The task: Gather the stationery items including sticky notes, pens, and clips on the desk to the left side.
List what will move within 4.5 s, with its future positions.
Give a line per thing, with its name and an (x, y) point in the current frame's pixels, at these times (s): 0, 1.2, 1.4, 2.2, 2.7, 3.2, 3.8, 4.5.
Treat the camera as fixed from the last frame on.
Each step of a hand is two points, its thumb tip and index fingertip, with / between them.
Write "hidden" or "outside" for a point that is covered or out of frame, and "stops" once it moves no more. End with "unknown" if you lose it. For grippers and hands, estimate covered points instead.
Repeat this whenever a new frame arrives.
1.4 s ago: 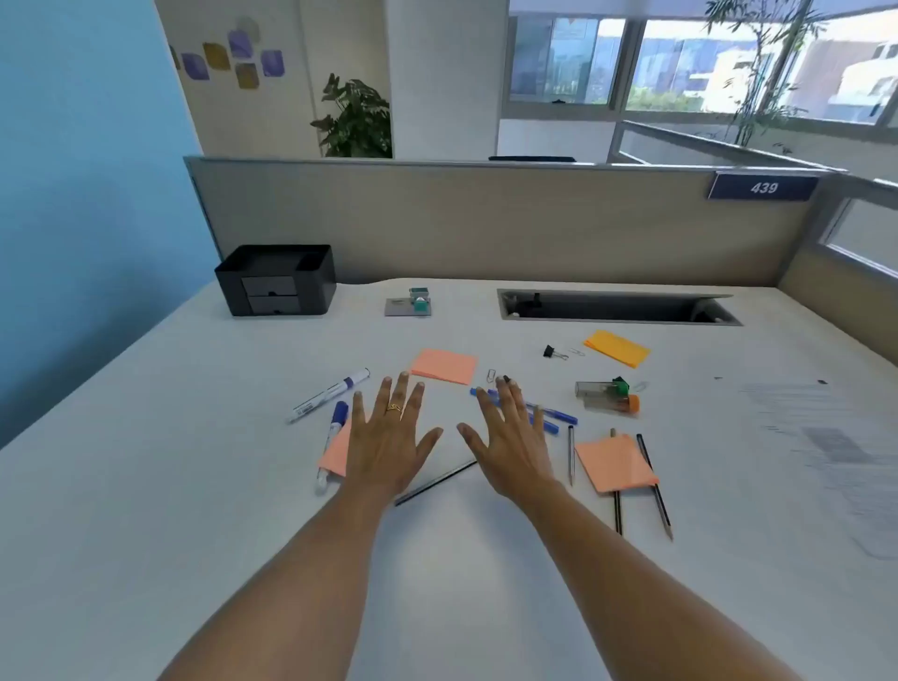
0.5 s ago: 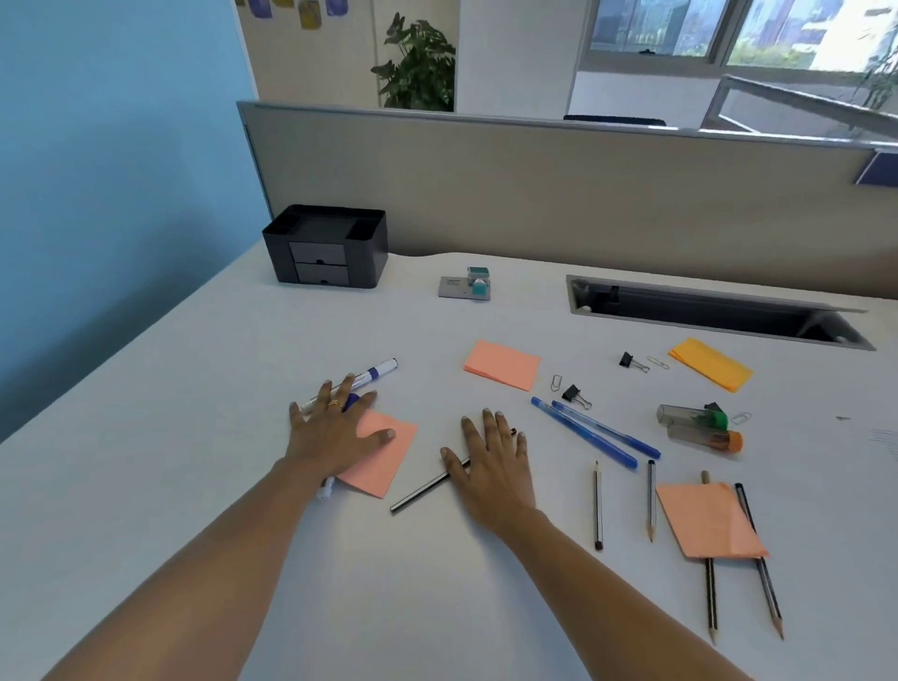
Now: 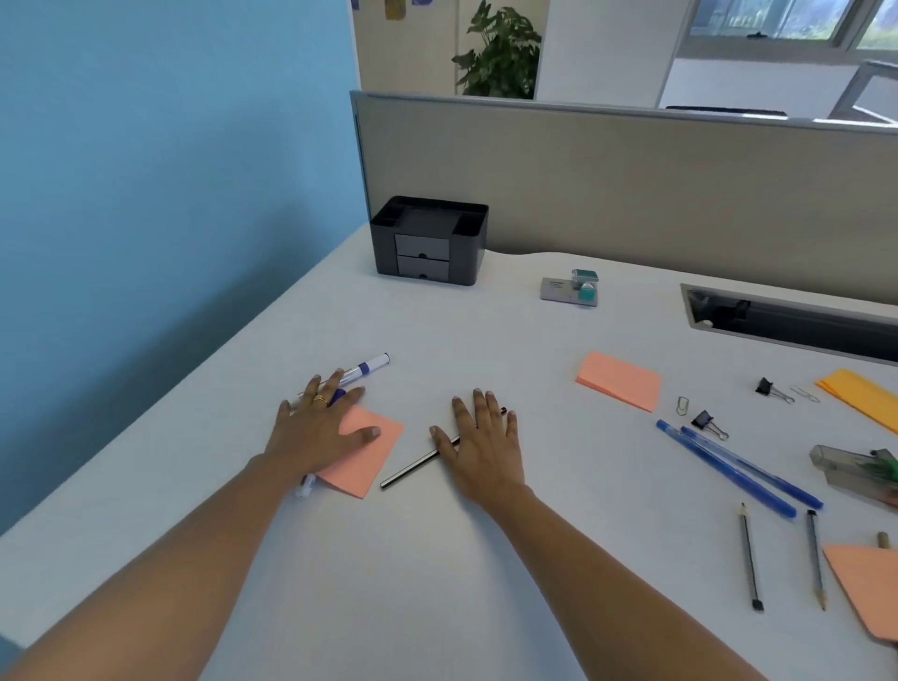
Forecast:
salmon sticky note pad: (361, 452) (267, 406) (280, 402) (280, 402) (280, 402) (280, 402) (280, 402) (250, 410)
salmon sticky note pad: (619, 379) (619, 379) (619, 379) (619, 379) (562, 371) (424, 353) (362, 335) (357, 334)
white marker with blue band: (348, 376) (278, 345) (270, 351) stops
white marker with blue cap: (317, 449) (224, 447) (229, 438) (246, 402) stops
thin metal rod: (436, 452) (307, 420) (324, 411) (324, 411) (324, 411) (324, 411) (324, 411) (314, 428)
blue ballpoint pen: (725, 468) (725, 468) (725, 468) (737, 482) (662, 435) (491, 399) (401, 379) (367, 389)
blue ballpoint pen: (751, 466) (751, 466) (751, 466) (759, 478) (689, 444) (521, 393) (425, 368) (401, 362)
left hand: (377, 424)/(360, 384) (294, 371)/(283, 341) (311, 362)/(301, 336) (605, 424)/(596, 379) (552, 408)/(545, 369) (413, 370)/(406, 350) (350, 345)/(345, 325) (326, 372)/(332, 350)
right hand: (440, 429)/(458, 392) (316, 387)/(341, 357) (336, 392)/(370, 363) (649, 408)/(686, 390) (585, 395)/(622, 375) (423, 390)/(454, 358) (327, 381)/(354, 357) (374, 375)/(404, 355)

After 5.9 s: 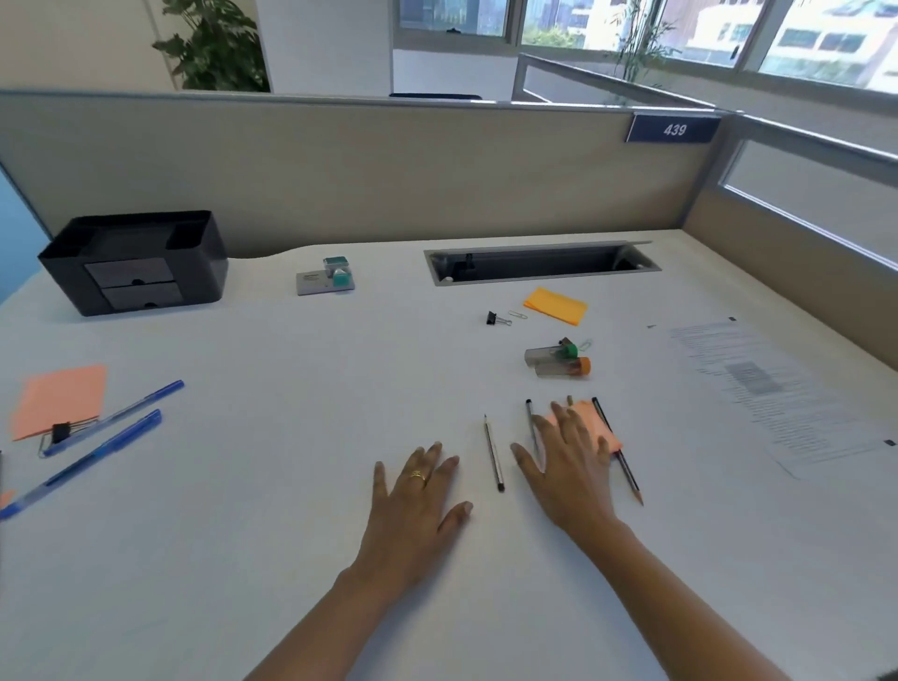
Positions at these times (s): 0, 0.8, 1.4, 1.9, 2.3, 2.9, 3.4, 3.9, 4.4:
salmon sticky note pad: (593, 427) (513, 430) (289, 450) (152, 473) (128, 483) (71, 499) (78, 497) (70, 495) (57, 499)
short striped pencil: (494, 454) (467, 439) (220, 476) (54, 518) (46, 514) hidden hidden hidden hidden
short striped pencil: (533, 428) (479, 432) (242, 465) (94, 503) (55, 510) (1, 510) stops
long dark striped pencil: (570, 402) (522, 435) (302, 450) (237, 480) (182, 507) (99, 549) (99, 544) (72, 542) (51, 540)
long dark striped pencil: (617, 451) (542, 414) (319, 416) (197, 441) (192, 490) (105, 529) (116, 517) (100, 514) (75, 521)
left hand: (467, 504)/(455, 444) (518, 512)/(500, 447) (262, 530)/(258, 496) (86, 565)/(96, 523) (99, 570)/(116, 505) (18, 572)/(48, 537) (23, 583)/(47, 521) (16, 576)/(27, 509) (156, 511)/(169, 504)
right hand: (517, 441)/(532, 413) (507, 446)/(524, 409) (266, 473)/(296, 427) (103, 511)/(156, 447) (126, 541)/(168, 476) outside/(71, 527) (4, 636)/(85, 523) outside/(59, 519) (131, 581)/(169, 507)

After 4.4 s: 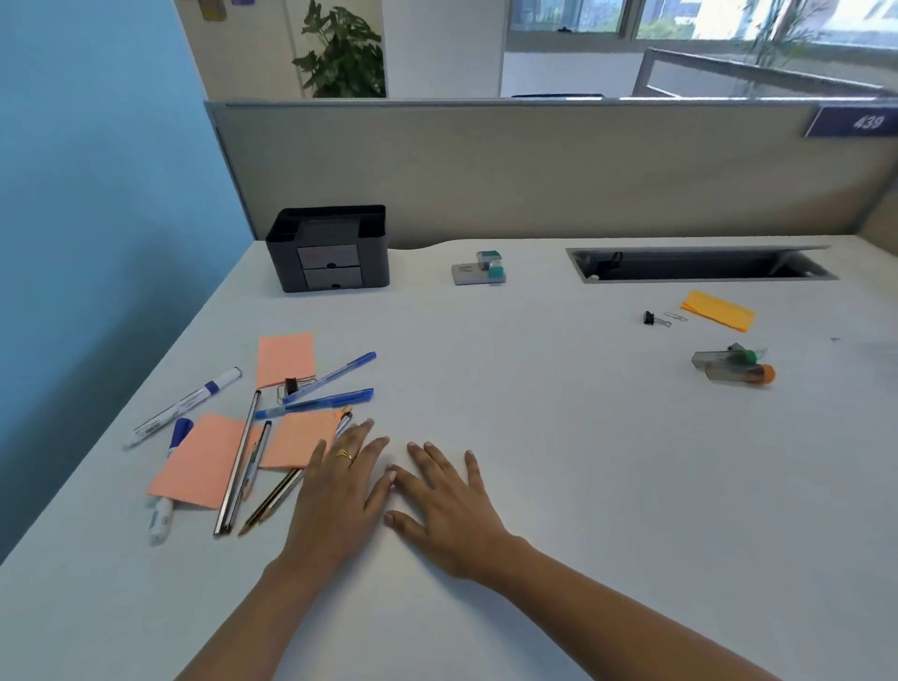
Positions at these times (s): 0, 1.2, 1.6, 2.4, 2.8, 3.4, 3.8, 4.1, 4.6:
yellow sticky note pad: (717, 310) (722, 305) (711, 310) (625, 338) (620, 336) (538, 344) (449, 354) (410, 361) (407, 365)
blue ballpoint pen: (330, 378) (330, 378) (330, 378) (330, 378) (330, 378) (330, 378) (330, 378) (330, 376) (303, 365)
clear tube with green cap: (724, 358) (733, 361) (713, 368) (620, 387) (568, 391) (496, 397) (399, 406) (373, 404) (362, 405)
clear tube with orange cap: (739, 374) (740, 380) (726, 385) (630, 406) (610, 416) (493, 426) (390, 438) (387, 437) (370, 456)
black binder clip: (651, 319) (651, 319) (651, 319) (573, 346) (548, 353) (455, 357) (381, 361) (319, 364) (319, 364)
black binder clip: (737, 348) hidden hidden (650, 377) hidden hidden hidden hidden (394, 412)
wire paper clip: (759, 352) hidden hidden (662, 390) hidden hidden hidden hidden hidden
left hand: (392, 458)/(384, 456) (757, 379)/(713, 353) (758, 384)/(704, 371) (657, 370)/(601, 349) (626, 366)/(592, 340) (544, 383)/(501, 355) (439, 394)/(416, 359) (386, 406)/(372, 386) (371, 451)/(375, 449)
right hand: (391, 512)/(388, 458) (723, 323)/(722, 309) (705, 328)/(697, 321) (666, 354)/(647, 348) (631, 369)/(625, 345) (554, 384)/(534, 357) (454, 393)/(448, 363) (402, 398)/(405, 375) (388, 426)/(397, 407)

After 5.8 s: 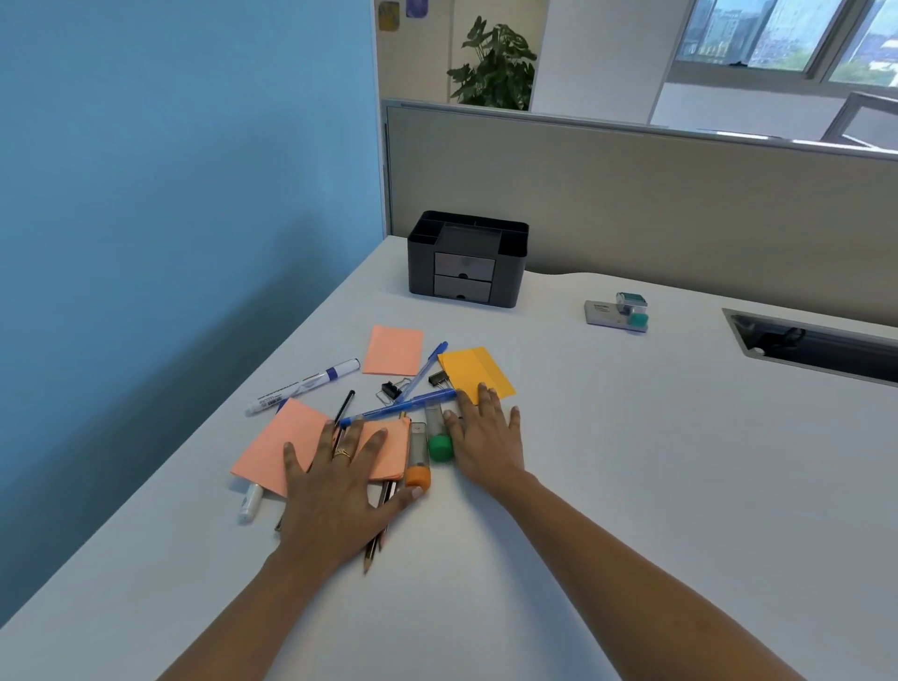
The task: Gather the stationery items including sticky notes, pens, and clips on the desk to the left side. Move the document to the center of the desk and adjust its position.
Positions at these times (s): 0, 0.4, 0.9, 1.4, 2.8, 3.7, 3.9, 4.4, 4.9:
salmon sticky note pad: (283, 447) (284, 447) (283, 446) (283, 448) (321, 458) stops
thin metal rod: (331, 428) (335, 428) (336, 421) (336, 423) (335, 463) stops
wire paper clip: hidden hidden (491, 420) (458, 473) stops
left hand: (413, 485)/(382, 420) (417, 478)/(383, 430) (411, 469)/(376, 458) (392, 477)/(367, 484) (671, 606)/(619, 539) outside outside outside outside
right hand: (451, 412)/(461, 384) (444, 423)/(465, 399) (428, 426)/(449, 399) (449, 430)/(479, 407) (754, 636)/(732, 562) outside outside outside outside

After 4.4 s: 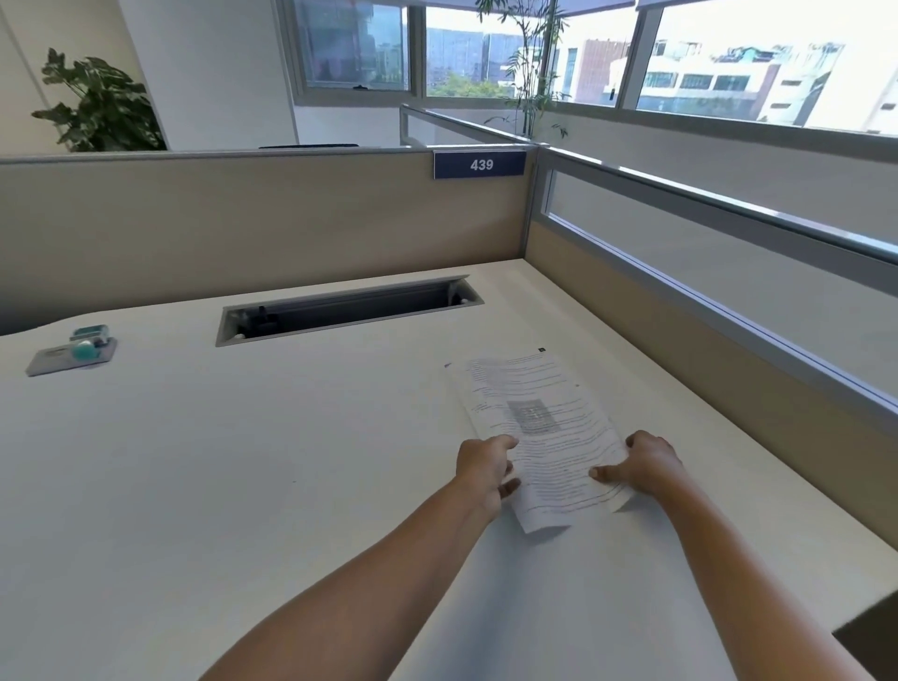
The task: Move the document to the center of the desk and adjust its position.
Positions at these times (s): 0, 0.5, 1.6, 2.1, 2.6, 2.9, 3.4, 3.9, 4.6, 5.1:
printed paper document: (536, 424) (524, 434) (145, 445) (151, 500) (172, 507) (181, 506) (179, 504) (186, 500) (197, 499) (212, 496)
left hand: (514, 442)/(511, 445) (492, 469)/(497, 459) outside outside outside outside outside outside outside outside
right hand: (588, 469)/(630, 449) (577, 487)/(600, 466) (211, 547)/(205, 529) (162, 588)/(171, 565) (164, 588)/(174, 566) (166, 579)/(168, 562) (149, 574)/(149, 559) (88, 609)/(122, 562) stops

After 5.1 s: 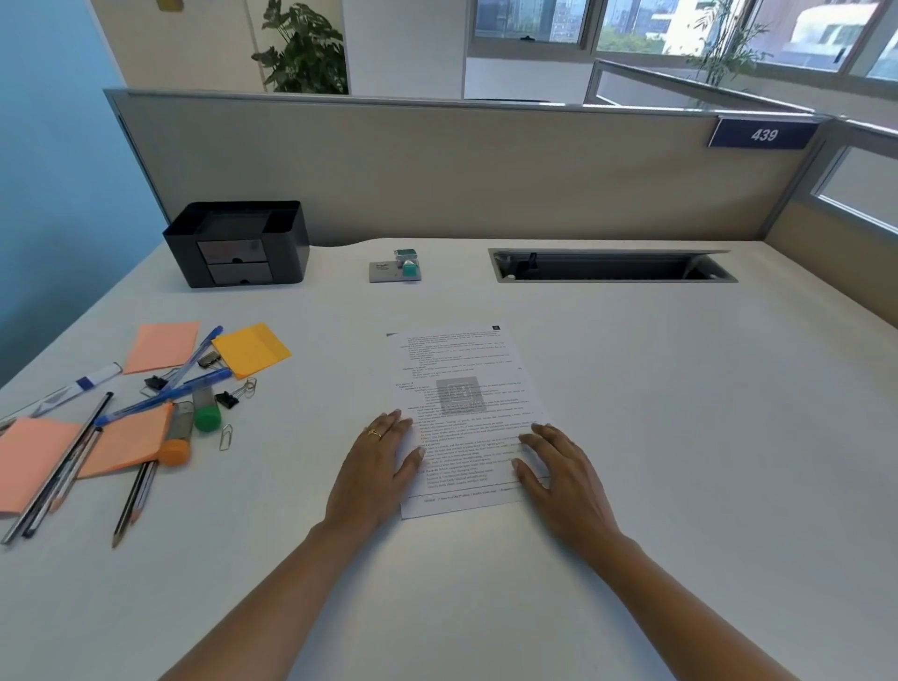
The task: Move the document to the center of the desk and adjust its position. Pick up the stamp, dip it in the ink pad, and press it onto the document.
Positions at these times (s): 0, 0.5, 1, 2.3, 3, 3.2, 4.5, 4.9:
printed paper document: (462, 407) (464, 430) stops
teal-handled stamp: (407, 263) (407, 263) (407, 263) (427, 246) (431, 248) (431, 248) (391, 197) (390, 251)
left hand: (421, 443)/(409, 411) (374, 375)/(368, 359) (370, 303)/(365, 293) (381, 279)/(375, 258) (371, 233)/(362, 243) (367, 241)/(352, 239) (391, 279)/(369, 239) (391, 278)/(369, 240)
right hand: (517, 459)/(519, 434) (457, 385)/(459, 374) (405, 289)/(410, 286) (426, 251)/(432, 262) (429, 251)/(434, 261) (429, 251)/(433, 261) (387, 175)/(398, 192) (383, 237)/(396, 241)

